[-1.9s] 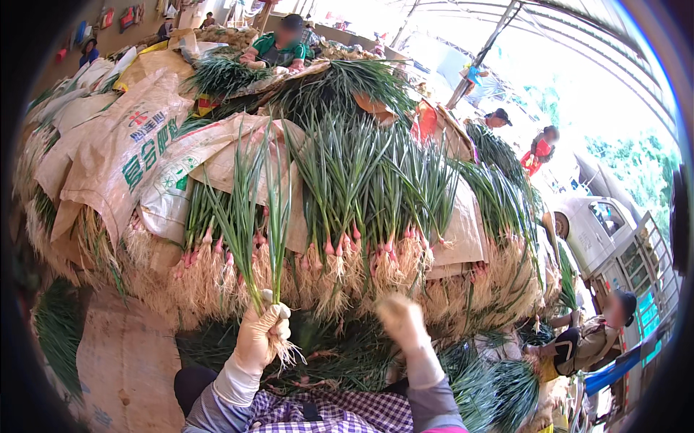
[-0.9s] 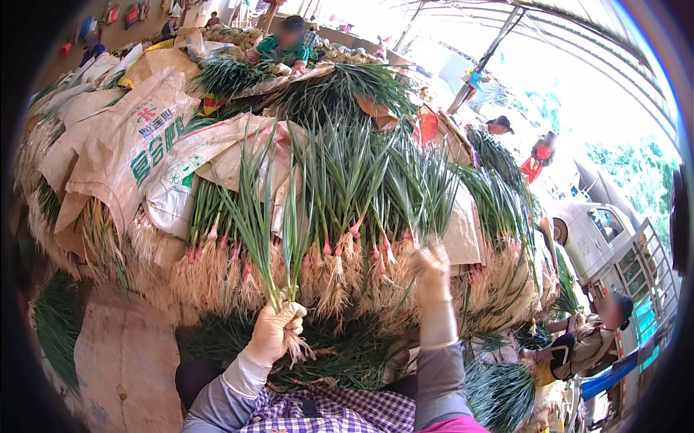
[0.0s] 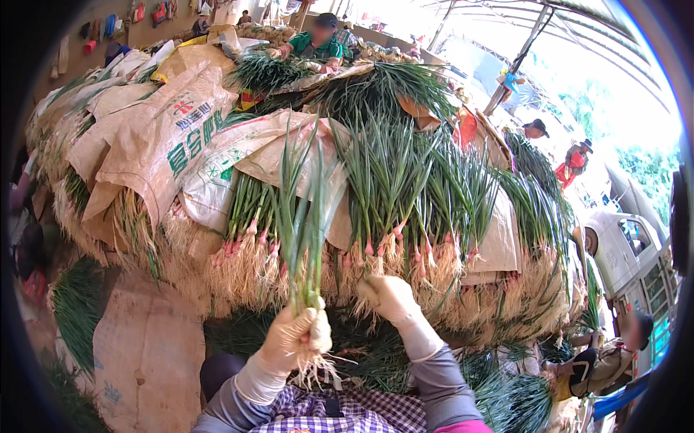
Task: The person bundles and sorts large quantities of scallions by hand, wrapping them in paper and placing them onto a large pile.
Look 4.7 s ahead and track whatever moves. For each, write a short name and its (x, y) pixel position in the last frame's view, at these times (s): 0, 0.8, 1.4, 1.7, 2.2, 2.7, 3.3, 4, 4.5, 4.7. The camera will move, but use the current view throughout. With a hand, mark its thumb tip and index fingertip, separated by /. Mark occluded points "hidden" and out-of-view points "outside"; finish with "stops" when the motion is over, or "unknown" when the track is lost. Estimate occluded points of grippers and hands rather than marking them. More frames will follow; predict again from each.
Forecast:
bunch of scallions: (303, 258) (327, 258) (302, 247) (300, 247) (306, 253) (292, 250) (298, 251) (306, 254) (315, 259) (307, 261)
left hand: (312, 303)/(325, 301) (341, 308)/(347, 309) (320, 299)/(331, 289) (326, 302)/(334, 294) (332, 305)/(340, 300) (317, 299)/(325, 293) (323, 301)/(331, 296) (331, 308)/(338, 303) (334, 321)/(330, 318) (333, 321)/(330, 320)
right hand: (367, 273)/(372, 274) (346, 293)/(350, 295) (418, 211)/(419, 204) (400, 214)/(397, 193) (394, 244)/(391, 246) (417, 226)/(423, 220) (409, 232)/(415, 228) (357, 281)/(360, 282) (358, 280)/(358, 277) (355, 293)/(354, 277)

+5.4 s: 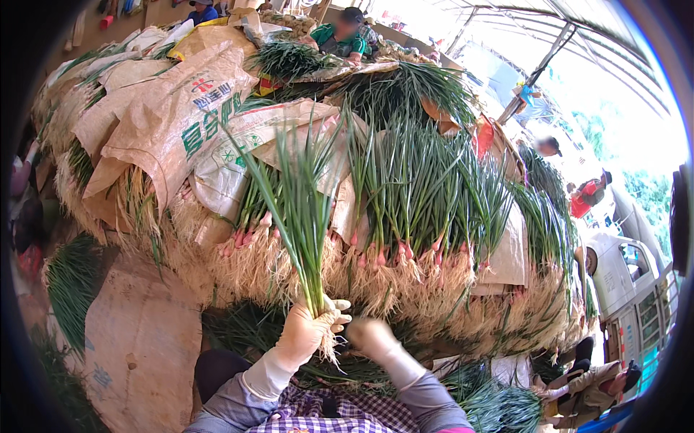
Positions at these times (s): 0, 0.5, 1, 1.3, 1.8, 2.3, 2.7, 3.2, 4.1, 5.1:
bunch of scallions: (307, 251) (314, 249) (343, 261) (311, 254) (311, 252) (312, 255) (312, 251) (335, 264) (312, 247) (317, 252)
left hand: (335, 311)/(332, 310) (344, 307)/(342, 305) (353, 322)/(355, 322) (335, 308)/(338, 301) (334, 308)/(336, 295) (335, 308)/(337, 294) (331, 303)/(338, 291) (349, 315)/(354, 317) (332, 305)/(335, 301) (337, 308)/(343, 304)
right hand: (355, 334)/(355, 336) (463, 203)/(464, 197) (363, 306)/(365, 307) (395, 261)/(406, 258) (351, 254)/(359, 233) (387, 270)/(388, 260) (421, 229)/(422, 219) (378, 290)/(379, 291) (365, 228)/(368, 209) (426, 260)/(429, 259)

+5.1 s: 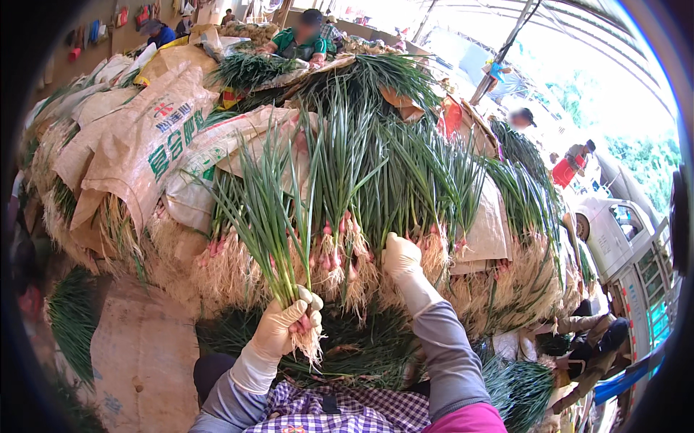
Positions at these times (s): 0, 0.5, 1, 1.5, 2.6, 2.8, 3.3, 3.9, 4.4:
bunch of scallions: (272, 251) (264, 256) (261, 256) (259, 254) (280, 252) (277, 247) (275, 249) (280, 255) (305, 262)
single thin scallion: hidden hidden hidden hidden hidden hidden (419, 190) (423, 171) (422, 186)
left hand: (299, 303)/(305, 298) (291, 308)/(296, 304) (289, 309)/(294, 307) (288, 306)/(294, 303) (303, 302)/(306, 299) (304, 298)/(306, 296) (300, 295)/(304, 292) (311, 306)/(312, 304) (329, 317)/(334, 315)
right hand: (393, 245)/(396, 244) (490, 281)/(489, 277) (369, 295)/(367, 291) (377, 236)/(381, 232) (427, 231)/(439, 229) (425, 205)/(442, 190) (344, 221)/(352, 198) (451, 207)/(451, 206) (381, 280)/(377, 283)

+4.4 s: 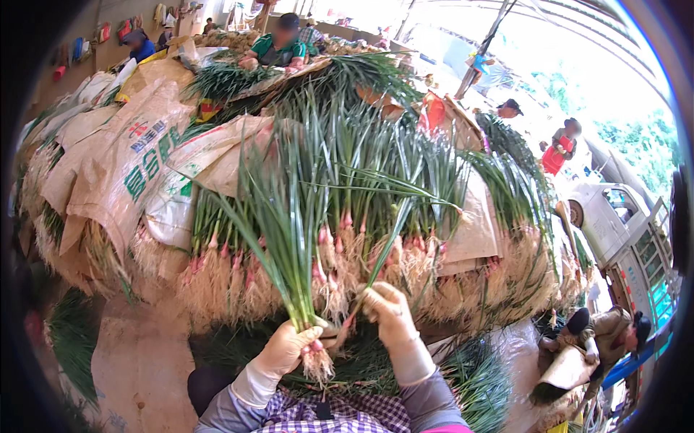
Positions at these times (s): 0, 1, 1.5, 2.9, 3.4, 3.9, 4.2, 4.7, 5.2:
bunch of scallions: (291, 273) (257, 264) (278, 274) (283, 280) (284, 283) (255, 280) (255, 275) (279, 281) (284, 284)
single thin scallion: (403, 187) (403, 187) (403, 187) (403, 187) (403, 187) (403, 187) (403, 241) (423, 254) hidden
left hand: (317, 328)/(322, 325) (294, 311)/(299, 298) (312, 321)/(318, 320) (315, 332)/(323, 331) (311, 332)/(317, 329) (284, 333)/(287, 325) (285, 328)/(288, 320) (321, 335)/(326, 328) (316, 339)/(316, 335)
right hand: (369, 289)/(365, 291) (378, 196)/(382, 193) (322, 297)/(325, 300) (323, 313)/(319, 308) (324, 307)/(314, 309) (371, 290)/(372, 287) (451, 228)/(445, 221) (345, 311)/(342, 313) (359, 286)/(359, 295)

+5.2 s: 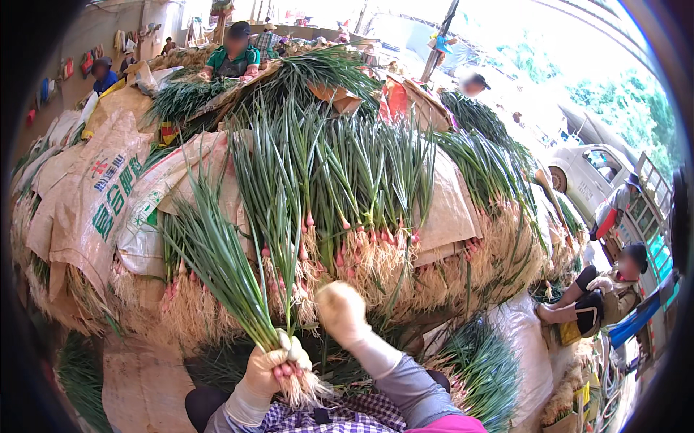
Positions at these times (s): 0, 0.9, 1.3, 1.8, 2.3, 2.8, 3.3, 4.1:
bunch of scallions: (245, 301) (234, 293) (232, 292) (233, 293) (239, 297) (241, 296) (276, 303) (241, 307)
left hand: (286, 353)/(286, 348) (280, 337)/(279, 326) (278, 336)/(277, 321) (275, 338)/(272, 323) (281, 343)/(283, 330) (279, 345)/(282, 326) (306, 361)/(314, 354) (277, 357)/(284, 347)
right hand: (326, 291)/(329, 300) (446, 197)/(448, 203) (399, 218)/(408, 202) (405, 200)/(401, 197) (418, 202)/(419, 192) (458, 168)/(458, 174) (328, 323)/(333, 332) (335, 374)/(334, 373)

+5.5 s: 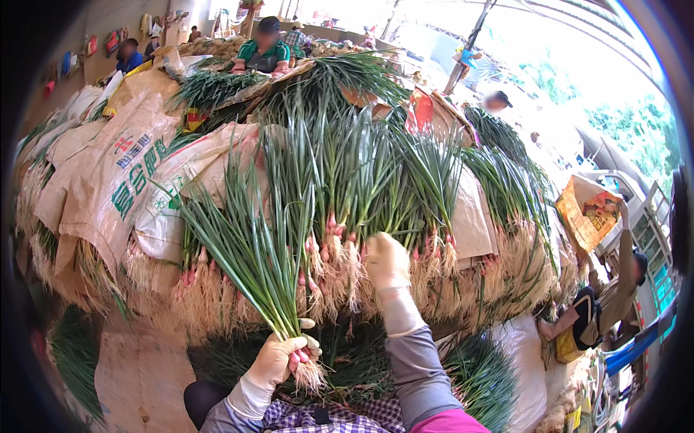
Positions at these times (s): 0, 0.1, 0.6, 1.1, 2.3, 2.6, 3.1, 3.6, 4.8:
bunch of scallions: (271, 287) (270, 290) (268, 291) (290, 308) (272, 351) (292, 352) (440, 347) (537, 380) hidden
left hand: (301, 339)/(308, 325) (302, 340)/(310, 325) (299, 343)/(308, 327) (313, 364)/(320, 362) (287, 405)/(296, 378) (312, 413)/(317, 388) (380, 398)/(383, 391) (349, 364)/(352, 361) (318, 340)/(327, 343)
right hand: (369, 241)/(371, 244) (385, 243)/(390, 250) (457, 203)/(462, 212) (321, 360)/(322, 353) (319, 420)/(297, 402) (340, 398)/(329, 376) (421, 378)/(413, 358) (521, 397)/(523, 390) (366, 217)/(371, 217)

